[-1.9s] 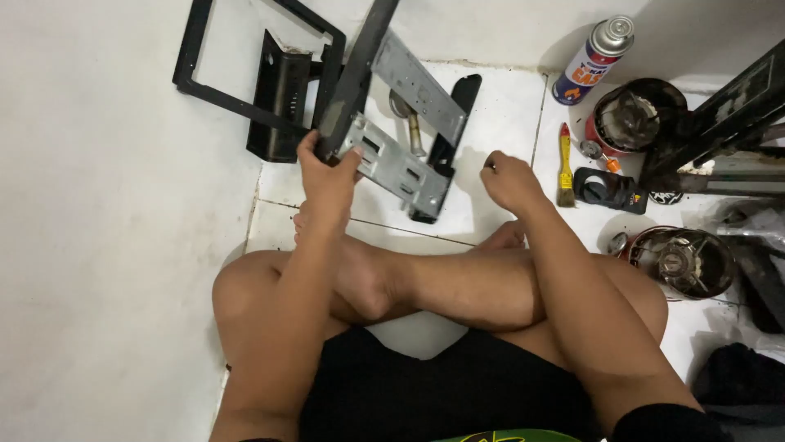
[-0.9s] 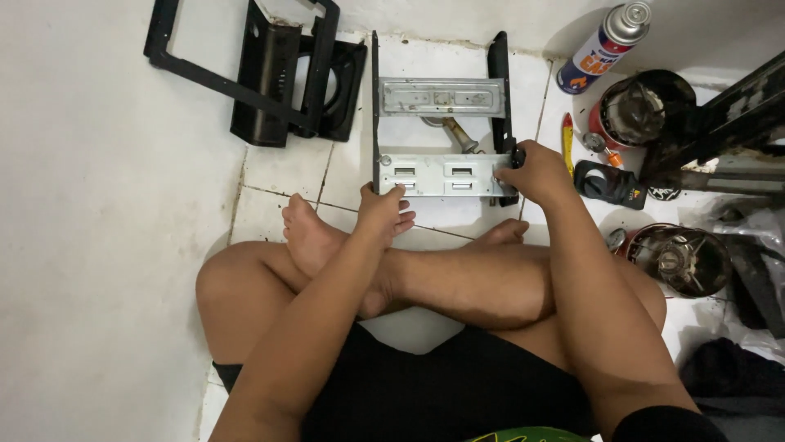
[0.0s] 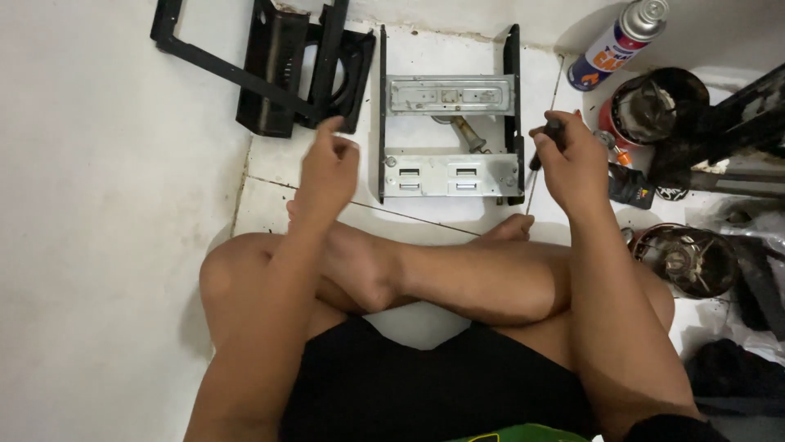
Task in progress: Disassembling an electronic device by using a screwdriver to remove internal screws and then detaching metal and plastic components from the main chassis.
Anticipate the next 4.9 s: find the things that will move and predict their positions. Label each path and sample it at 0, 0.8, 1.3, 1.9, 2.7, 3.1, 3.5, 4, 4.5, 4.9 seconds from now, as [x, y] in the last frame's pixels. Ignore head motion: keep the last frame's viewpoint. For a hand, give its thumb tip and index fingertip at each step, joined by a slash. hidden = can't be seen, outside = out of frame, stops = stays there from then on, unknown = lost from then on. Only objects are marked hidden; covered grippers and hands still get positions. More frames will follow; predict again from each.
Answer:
metal stove chassis with black side rails: [450, 123] [438, 120] [437, 120] [431, 122] [412, 118] stops
black-handled screwdriver: [541, 150] [390, 141] [386, 144] [363, 153] [358, 151] [362, 141] [357, 144] [362, 143] stops
left hand: [351, 146]/[337, 122] [355, 167]/[363, 154] [362, 178]/[360, 162] [366, 180]/[359, 162] [364, 161]/[370, 151] [374, 161]/[370, 135] [366, 164]/[364, 127] [368, 159]/[365, 129] [341, 155]/[347, 133] [354, 166]/[359, 147]
right hand: [540, 140]/[546, 117] [390, 139]/[393, 124] [383, 143]/[388, 128] [362, 158]/[351, 130] [363, 153]/[346, 136] [360, 147]/[357, 126] [359, 149]/[350, 127] [361, 147]/[354, 126] [365, 146]/[357, 127] [368, 145]/[358, 124]

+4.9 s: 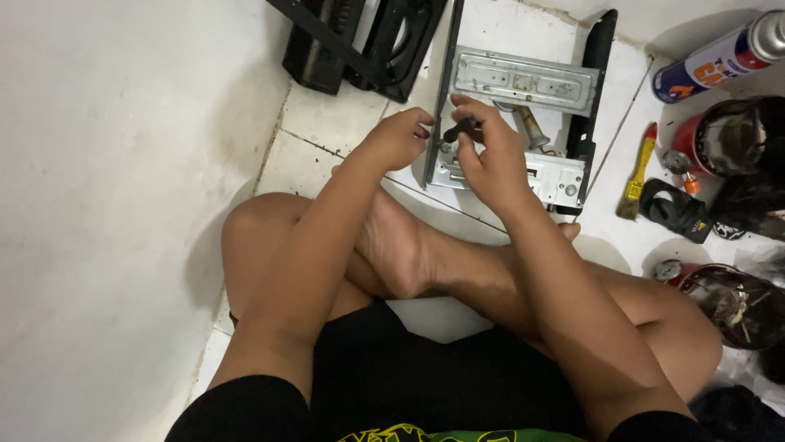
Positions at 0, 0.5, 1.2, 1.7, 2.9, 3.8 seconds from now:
black-handled screwdriver: [460, 130] [479, 147] [468, 177] [467, 177] [449, 175] [450, 172]
left hand: [423, 145]/[430, 125] [434, 163]/[431, 131] stops
right hand: [460, 131]/[457, 107] [492, 149]/[499, 123] [475, 181]/[481, 160] [471, 181]/[475, 161] [450, 175]/[450, 160] [457, 172]/[451, 155]

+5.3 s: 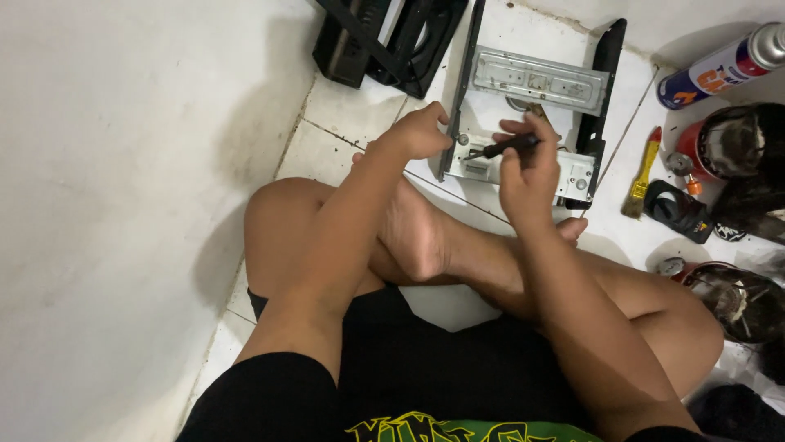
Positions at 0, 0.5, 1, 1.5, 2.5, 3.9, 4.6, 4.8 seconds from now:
metal stove chassis with black side rails: [534, 109] [531, 109] [534, 115] [524, 116] [524, 116] [516, 119] [519, 122] [521, 125]
black-handled screwdriver: [503, 147] [518, 138] [521, 127] [495, 100] [483, 110] [462, 119] [467, 109] [472, 109]
left hand: [447, 143]/[441, 123] [450, 155]/[441, 125] [455, 173]/[446, 146] [433, 132]/[441, 115] [432, 147]/[446, 141] [448, 128]/[458, 122] [444, 123]/[445, 131] [438, 128]/[449, 132]
right hand: [512, 151]/[529, 115] [527, 138]/[548, 104] [530, 126]/[561, 87] [499, 101]/[517, 73] [483, 114]/[498, 85] [463, 114]/[464, 96] [475, 109]/[469, 95] [476, 111]/[482, 86]

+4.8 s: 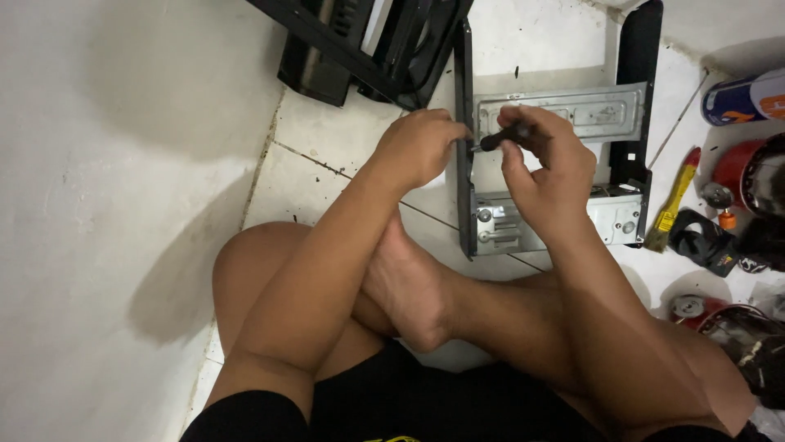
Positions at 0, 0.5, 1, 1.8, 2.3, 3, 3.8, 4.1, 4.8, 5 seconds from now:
black-handled screwdriver: [500, 138] [503, 141] [535, 128] [549, 122] [554, 106] [515, 100] [495, 97] stops
left hand: [450, 138]/[463, 140] [449, 141]/[463, 138] [450, 149]/[467, 139] [467, 146]/[465, 159] [467, 137]/[458, 96] [470, 144]/[455, 104] stops
right hand: [506, 138]/[518, 111] [500, 148]/[511, 112] [546, 126]/[571, 94] [567, 117]/[598, 87] [559, 115]/[593, 74] [517, 106]/[538, 69] [499, 104]/[496, 72] [489, 103]/[498, 62] [507, 104]/[503, 58] [499, 100]/[501, 57]

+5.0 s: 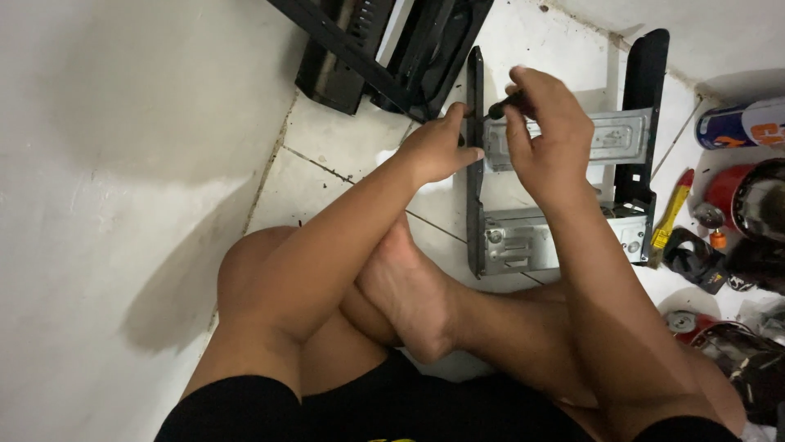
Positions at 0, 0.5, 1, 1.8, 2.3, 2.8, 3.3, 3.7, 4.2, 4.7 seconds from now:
metal stove chassis with black side rails: [564, 165] [563, 163] [564, 165] [565, 167] [556, 160] [579, 157] [579, 157] [582, 145] stops
black-handled screwdriver: [504, 107] [505, 109] [520, 113] [545, 118] [608, 123] [677, 229] hidden hidden hidden hidden
left hand: [474, 155]/[462, 111] [474, 155]/[461, 112] [475, 156]/[463, 113] [480, 134]/[487, 117] [472, 101]/[474, 95] [314, 163]/[322, 159] [310, 153]/[318, 142] [480, 192]/[477, 161] [468, 193]/[463, 157] [472, 185]/[460, 179]
right hand: [511, 112]/[517, 70] [512, 107]/[514, 82] [521, 106]/[539, 66] [549, 107]/[590, 69] [623, 109]/[688, 68] [659, 208]/[694, 164] [561, 225]/[588, 184] [509, 243]/[506, 188] [510, 235]/[507, 182] [508, 233]/[506, 180]

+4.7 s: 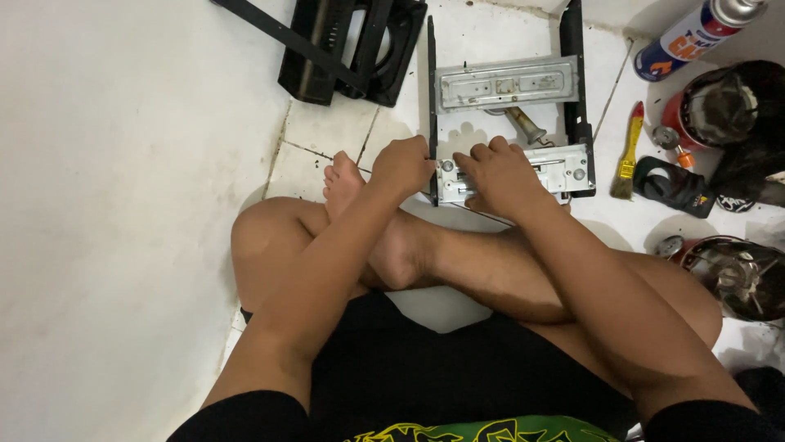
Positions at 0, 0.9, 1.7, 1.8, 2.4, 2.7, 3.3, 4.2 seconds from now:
left hand: [427, 162]/[419, 163] [431, 166]/[431, 157] [429, 171]/[437, 153] [426, 169]/[438, 152] [423, 175]/[431, 168] [426, 169]/[430, 166] [431, 172]/[427, 164] [434, 181]/[417, 158]

